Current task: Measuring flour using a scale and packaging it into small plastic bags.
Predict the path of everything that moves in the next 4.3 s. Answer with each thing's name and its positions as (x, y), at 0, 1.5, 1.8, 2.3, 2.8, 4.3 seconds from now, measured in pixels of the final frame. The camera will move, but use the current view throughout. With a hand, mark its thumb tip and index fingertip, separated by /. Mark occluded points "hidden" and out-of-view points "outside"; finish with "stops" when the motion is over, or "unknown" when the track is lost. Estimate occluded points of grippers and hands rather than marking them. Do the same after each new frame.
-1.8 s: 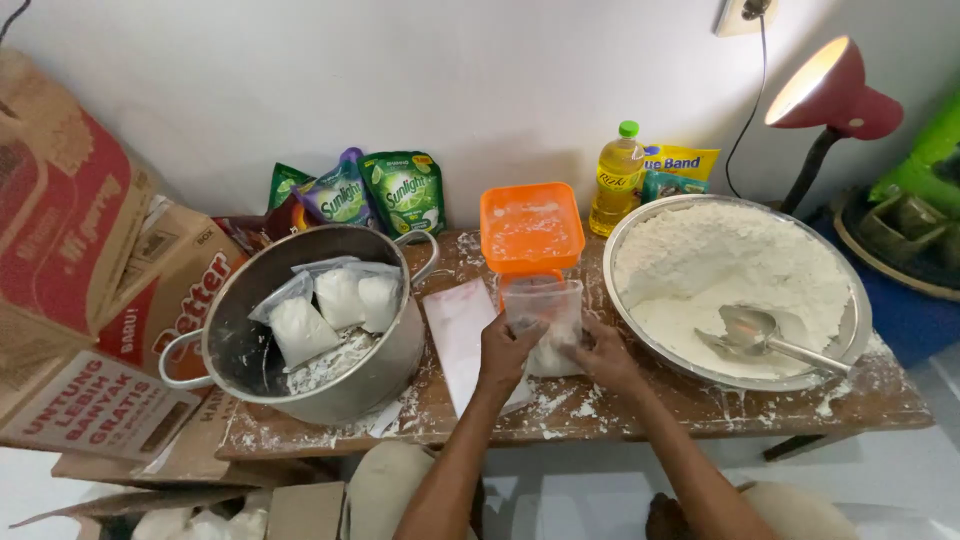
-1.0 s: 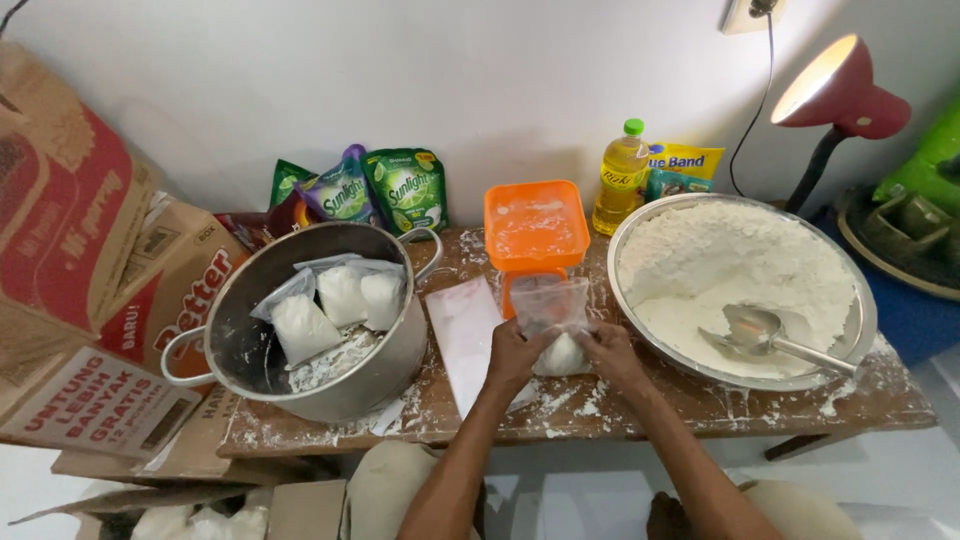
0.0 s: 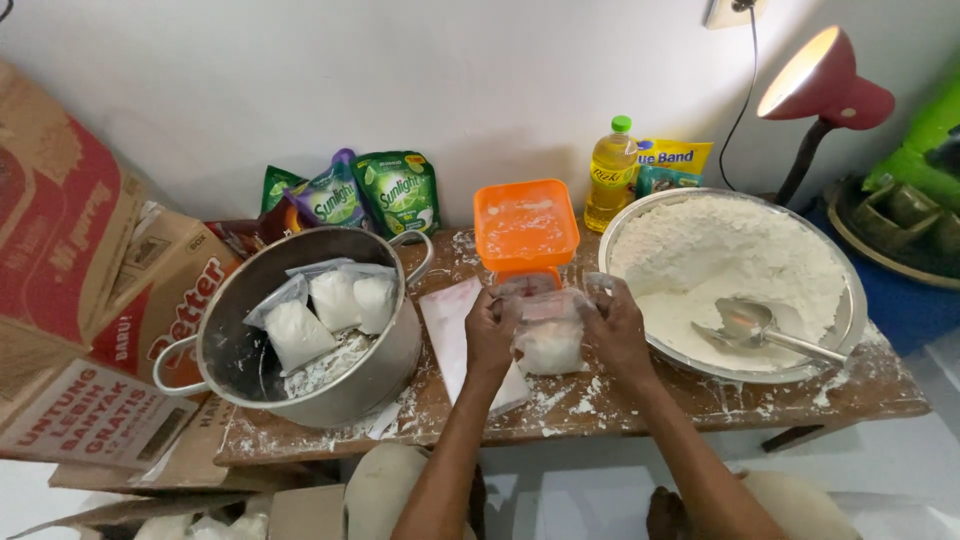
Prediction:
left hand: (517, 300)/(518, 293) (531, 315)/(526, 322) (526, 309)/(532, 309) (533, 326)/(532, 318) (535, 317)/(530, 327) (536, 326)/(529, 323)
right hand: (575, 303)/(584, 278) (583, 320)/(578, 309) (579, 321)/(578, 307) (574, 325)/(574, 321) (577, 318)/(574, 317) (584, 333)/(576, 322)

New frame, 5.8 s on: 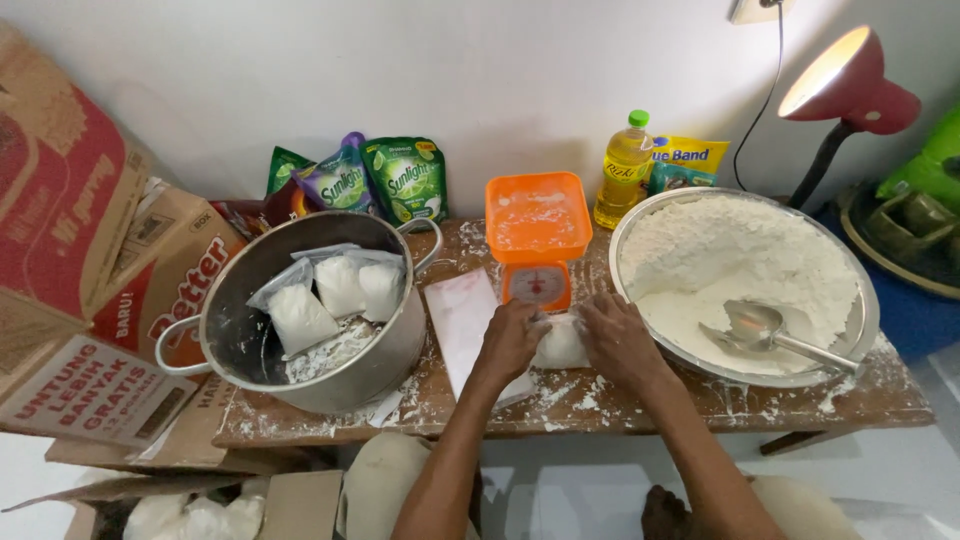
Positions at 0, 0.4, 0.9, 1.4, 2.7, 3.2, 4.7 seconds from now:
small plastic bag of flour: (559, 342) (559, 346) (556, 342) (558, 341) (532, 259) (428, 257) (345, 299)
left hand: (550, 326)/(541, 326) (556, 320)/(545, 331) (529, 334)/(526, 330) (541, 322)/(536, 328) (501, 227)/(485, 231) (372, 224)/(355, 237) (288, 284)/(287, 289)
right hand: (588, 328)/(579, 315) (571, 328)/(569, 322) (568, 319)/(569, 319) (589, 333)/(581, 322) (566, 206)/(565, 213) (456, 201)/(455, 204) (354, 266)/(356, 262)

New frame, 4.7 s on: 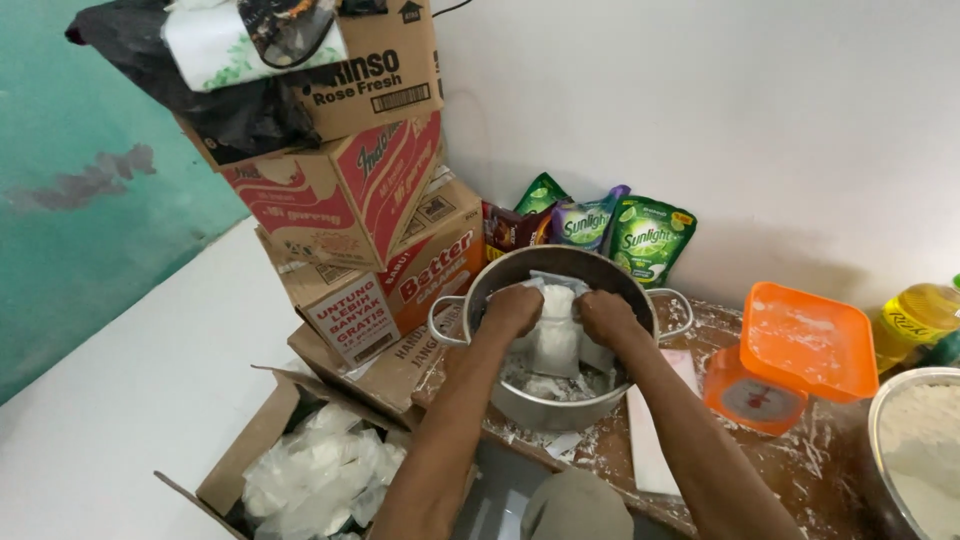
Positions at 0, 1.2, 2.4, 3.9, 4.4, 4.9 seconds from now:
small plastic bag of flour: (557, 339) (602, 347) (600, 365) stops
clear plastic bag: hidden hidden (697, 438) (716, 449) (813, 449) (844, 465)
left hand: (531, 310)/(527, 314) (620, 315)/(624, 294) (689, 467)/(687, 463) (718, 411)/(701, 420) (749, 404)/(775, 401) (766, 398)/(766, 413)
right hand: (586, 317)/(587, 314) (643, 319)/(644, 313) (776, 495)/(771, 477) (806, 508)/(806, 490) (878, 515)/(852, 478) outside/(953, 519)

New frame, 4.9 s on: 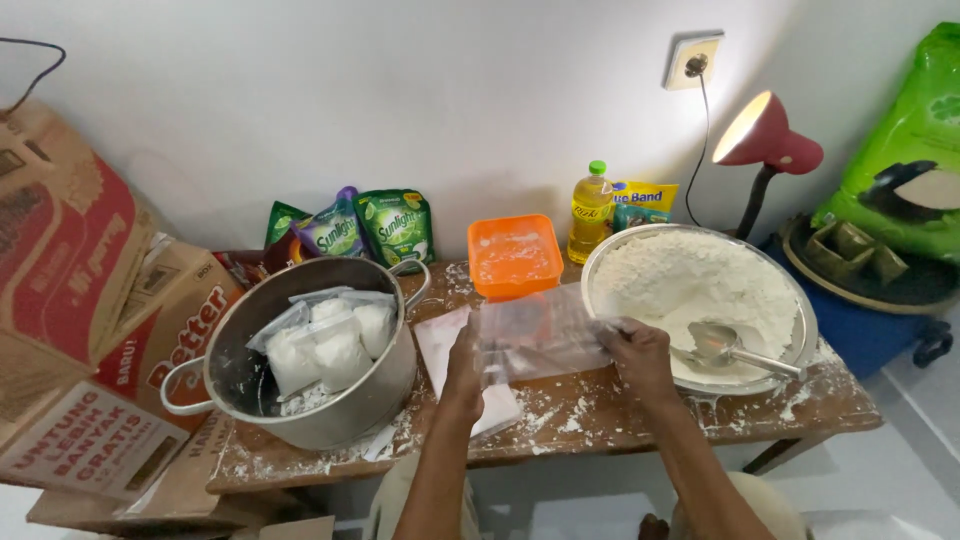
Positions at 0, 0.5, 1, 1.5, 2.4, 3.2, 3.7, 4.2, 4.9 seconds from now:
clear plastic bag: (540, 333) (554, 332) (549, 346) (549, 345) (543, 351) (554, 345) (552, 348) (555, 350) (553, 336)
left hand: (470, 311)/(490, 321) (559, 333)/(524, 309) (530, 345)/(535, 339) (526, 346)/(524, 344) (512, 342)/(519, 352) (540, 344)/(542, 350) (537, 337)/(544, 350) (511, 328)/(524, 349) (542, 343)/(540, 351)
right hand: (600, 326)/(598, 335) (561, 341)/(582, 352) (544, 362)/(562, 354) (572, 362)/(587, 350) (584, 341)/(579, 332) (578, 336)/(577, 338) (579, 344)/(569, 339) (590, 341)/(592, 326) (552, 357)/(563, 334)

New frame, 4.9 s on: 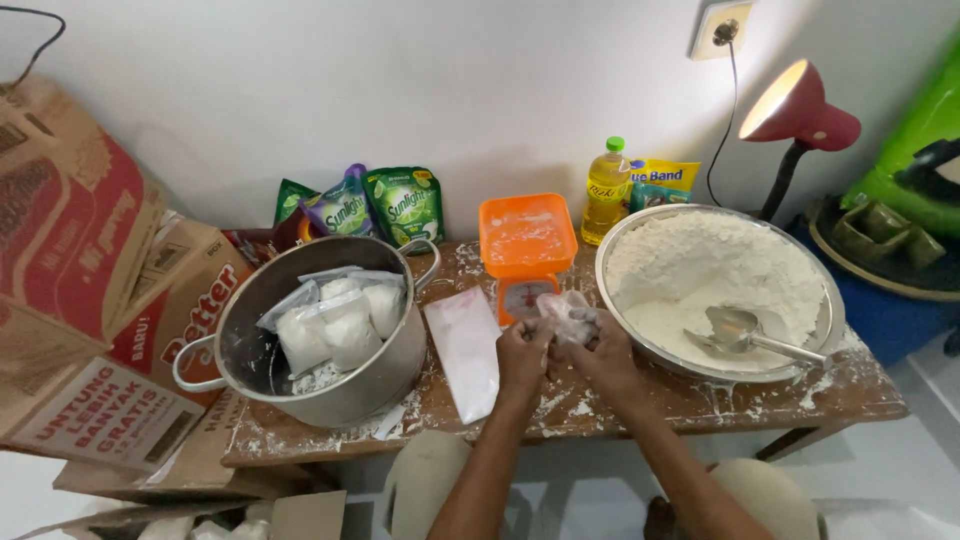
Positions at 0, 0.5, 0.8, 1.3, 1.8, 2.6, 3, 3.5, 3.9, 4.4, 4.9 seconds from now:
clear plastic bag: (566, 318) (570, 325) (563, 324) (551, 322) (564, 331) (566, 354) (580, 343) (585, 300) (728, 313) (750, 295) (738, 288)
left hand: (554, 325)/(552, 334) (560, 347)/(551, 344) (545, 328)/(545, 330) (528, 326)/(531, 332) (539, 323)/(552, 333) (551, 347)/(550, 341) (572, 333)/(555, 340) (604, 284)/(594, 294) (725, 289)/(706, 303) (733, 285)/(723, 271) (717, 294)/(711, 264)
right hand: (564, 340)/(576, 316) (595, 317)/(595, 313) (568, 330)/(591, 311) (576, 322)/(583, 334) (601, 323)/(602, 310) (586, 349)/(586, 347) (590, 339)/(596, 330) (588, 271)/(590, 254) (755, 302)/(767, 294) (769, 305)/(778, 285) (749, 300)/(764, 284)

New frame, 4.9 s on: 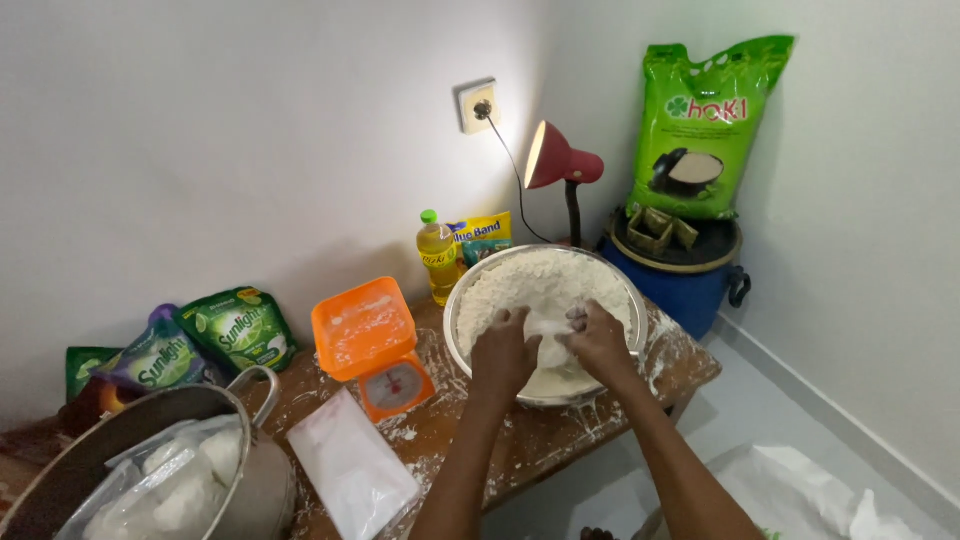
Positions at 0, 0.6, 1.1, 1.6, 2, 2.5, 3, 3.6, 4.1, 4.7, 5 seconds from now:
clear plastic bag: (550, 330) (536, 346) (516, 344) (520, 357) (513, 360) (512, 361) (510, 357) (517, 359) (527, 363) (529, 371) (532, 377)
metal scoop: hidden hidden (570, 352) (567, 357) (567, 355) (556, 354) (541, 355) (567, 347) (584, 337) (564, 360) (560, 362)
left hand: (536, 340)/(525, 315) (519, 334)/(516, 335) (496, 326)/(493, 332) (499, 336)/(494, 340) (491, 345)/(489, 348) (489, 347)/(488, 348) (490, 346)/(486, 351) (495, 342)/(495, 348) (509, 346)/(505, 354) (516, 345)/(516, 350) (521, 345)/(521, 345)
right hand: (561, 338)/(569, 319) (547, 336)/(550, 337) (593, 355)/(601, 368) (592, 347)/(599, 366) (593, 349)/(600, 365) (583, 356)/(587, 363) (571, 361)/(574, 362) (607, 364)/(609, 367) (626, 359)/(628, 355) (609, 374)/(613, 368) (603, 377)/(606, 373)

